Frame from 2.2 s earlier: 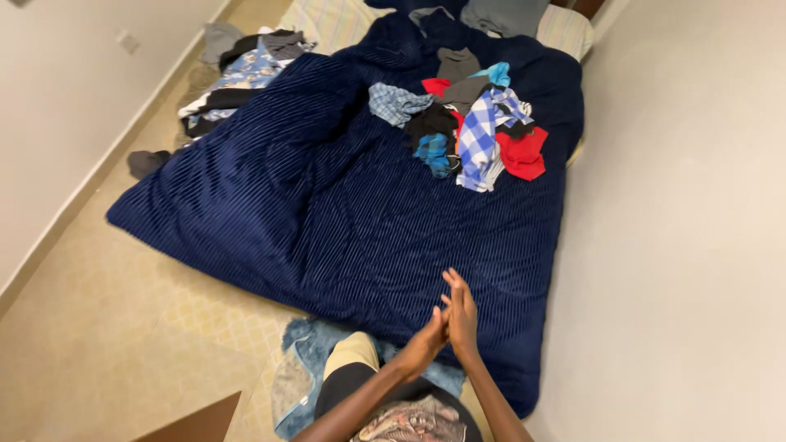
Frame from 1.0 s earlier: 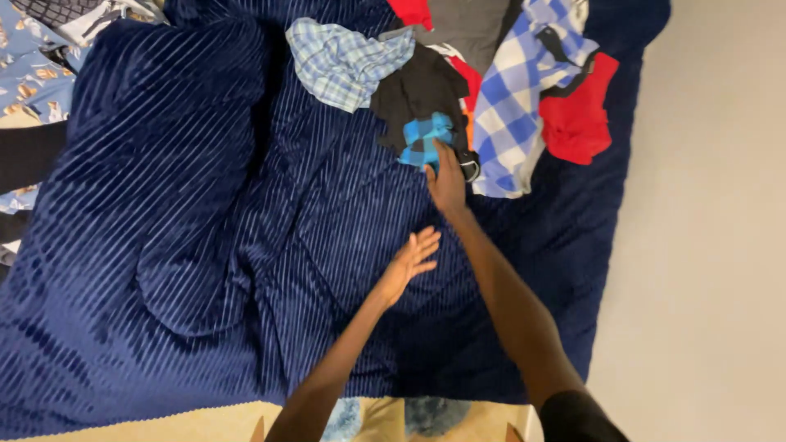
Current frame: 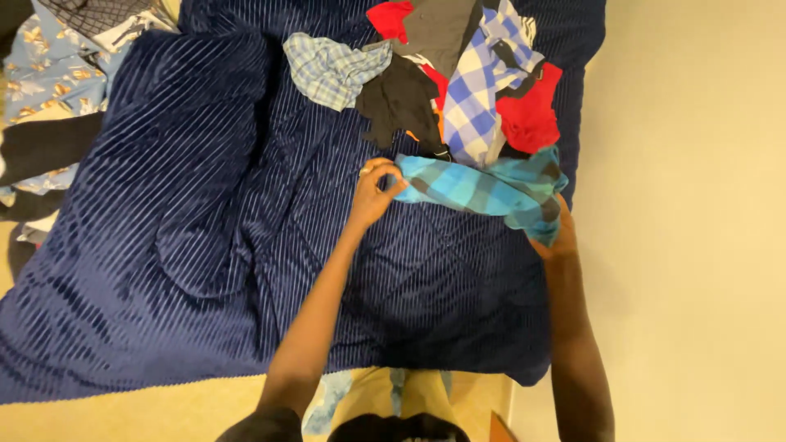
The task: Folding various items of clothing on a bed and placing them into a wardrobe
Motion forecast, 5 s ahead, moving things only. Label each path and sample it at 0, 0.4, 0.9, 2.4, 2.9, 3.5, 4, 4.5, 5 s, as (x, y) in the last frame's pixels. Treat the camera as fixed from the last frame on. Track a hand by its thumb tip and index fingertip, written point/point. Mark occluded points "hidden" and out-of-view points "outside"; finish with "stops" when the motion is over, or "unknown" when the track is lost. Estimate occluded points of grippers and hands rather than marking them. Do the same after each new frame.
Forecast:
turquoise plaid boxer shorts: (481, 192) (426, 256) (432, 304) (465, 339) (419, 276) (400, 259) (404, 245) (406, 243) (413, 238)
left hand: (405, 182)/(400, 176) (472, 242)/(458, 222) (412, 293)/(402, 263) (476, 278)/(487, 246) (389, 235)/(399, 211) (365, 321)/(377, 315) (375, 238)/(361, 229) (382, 240)/(369, 233) (382, 239)/(378, 234)
right hand: (518, 201)/(517, 206) (465, 252)/(466, 195) (476, 287)/(479, 274) (510, 336)/(532, 246) (468, 242)/(472, 201) (434, 326)/(419, 313) (432, 230)/(443, 220) (435, 229)/(439, 237) (383, 233)/(387, 233)

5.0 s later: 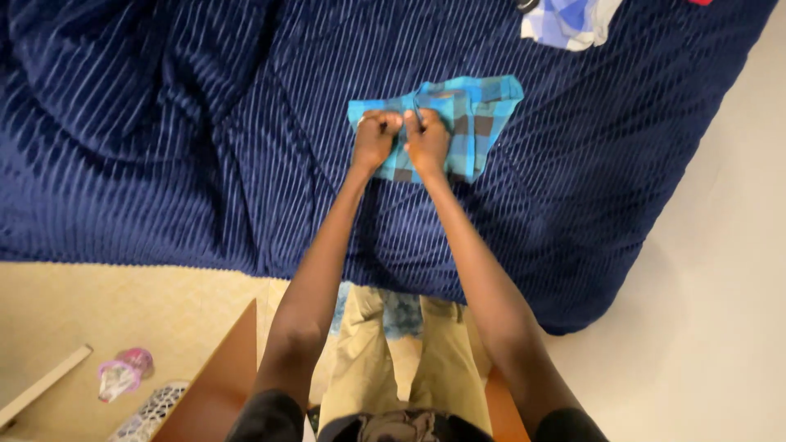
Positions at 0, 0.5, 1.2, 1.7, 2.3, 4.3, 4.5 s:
turquoise plaid boxer shorts: (450, 128) (468, 95) (454, 69) (427, 173) (428, 129) (394, 60) (430, 21)
left hand: (405, 124)/(400, 117) (339, 70)/(368, 49) (304, 142)/(323, 130) (342, 253)/(352, 249) (343, 108)/(331, 108) outside/(294, 20) unknown
right hand: (407, 112)/(413, 116) (577, 93)/(591, 73) (594, 181)/(583, 180) (502, 266)/(497, 261) (532, 99)/(535, 94) unknown

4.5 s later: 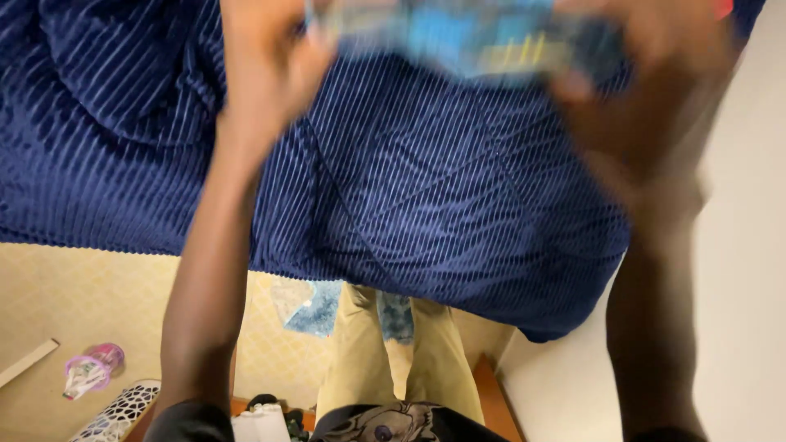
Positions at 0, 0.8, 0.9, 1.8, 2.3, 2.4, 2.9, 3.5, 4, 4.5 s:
turquoise plaid boxer shorts: (461, 37) (415, 156) (418, 164) (407, 167) (407, 166) (407, 165) (412, 157) (415, 109) (421, 111) (599, 203)
right hand: (559, 77)/(599, 31) (498, 120)/(509, 133) (491, 107)/(508, 114) (419, 217)/(421, 208) (431, 246)/(425, 228) (434, 249)/(433, 234) (450, 227)/(451, 215) (460, 61)/(473, 69) (466, 96)/(462, 92) (657, 201)/(650, 192)

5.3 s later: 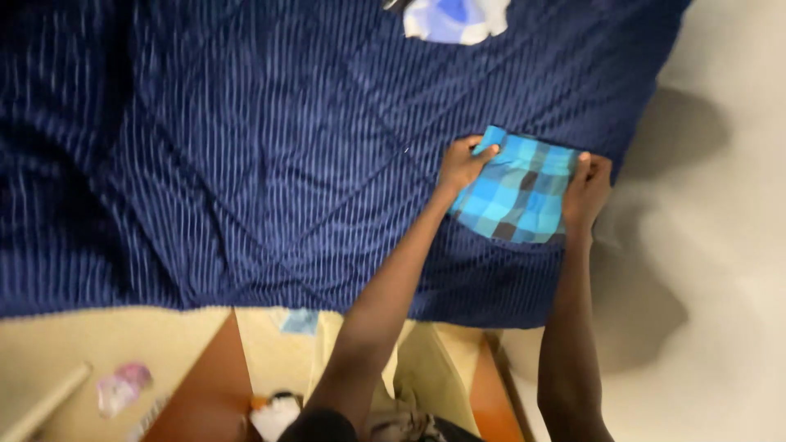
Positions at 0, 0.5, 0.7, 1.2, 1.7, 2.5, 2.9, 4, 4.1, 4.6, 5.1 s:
pale blue plaid boxer shorts: hidden hidden hidden outside outside (87, 212) (101, 329) hidden outside outside outside
left hand: (500, 146)/(492, 143) (236, 24)/(218, 13) unknown
right hand: (587, 153)/(587, 159) (331, 159)/(355, 85) (329, 159)/(346, 84) (340, 160)/(356, 88) outside (156, 316)/(160, 276) (108, 320)/(144, 283) unknown

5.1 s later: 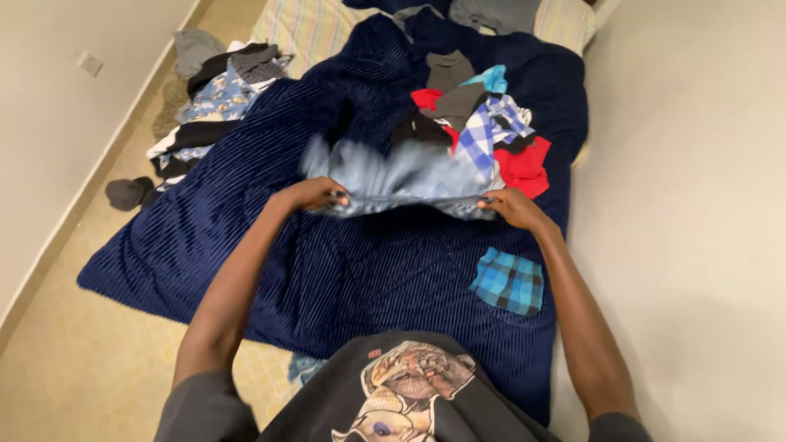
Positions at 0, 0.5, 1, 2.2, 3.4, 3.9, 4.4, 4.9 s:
pale blue plaid boxer shorts: (399, 182) (414, 224) (410, 178) (404, 266) (453, 271) (513, 280) (504, 289) (505, 290)
left hand: (347, 206)/(340, 209) (367, 165)/(363, 175) (417, 163)/(426, 150) (374, 311)/(382, 307) (429, 259)/(425, 257) (487, 272)/(480, 266) (497, 293)/(501, 277) (416, 261)/(411, 251)
right hand: (485, 212)/(478, 211) (478, 171)/(478, 172) (426, 188)/(443, 127) (425, 320)/(416, 315) (476, 268)/(485, 267) (533, 274)/(556, 272) (512, 279)/(528, 269) (508, 195)/(527, 183)

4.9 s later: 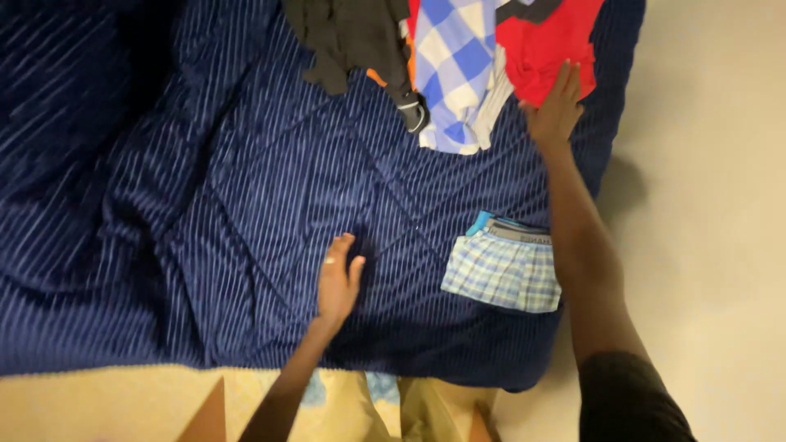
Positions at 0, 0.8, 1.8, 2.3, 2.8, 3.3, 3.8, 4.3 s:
red T-shirt: (548, 52) outside (271, 325) (165, 381) (247, 376) (337, 331) outside (314, 433)
left hand: (361, 258)/(354, 238) (329, 319)/(321, 287) (148, 237)/(281, 257) outside/(97, 420) (192, 421)/(150, 354) (360, 378)/(329, 303) (286, 425)/(332, 427) outside/(325, 406)

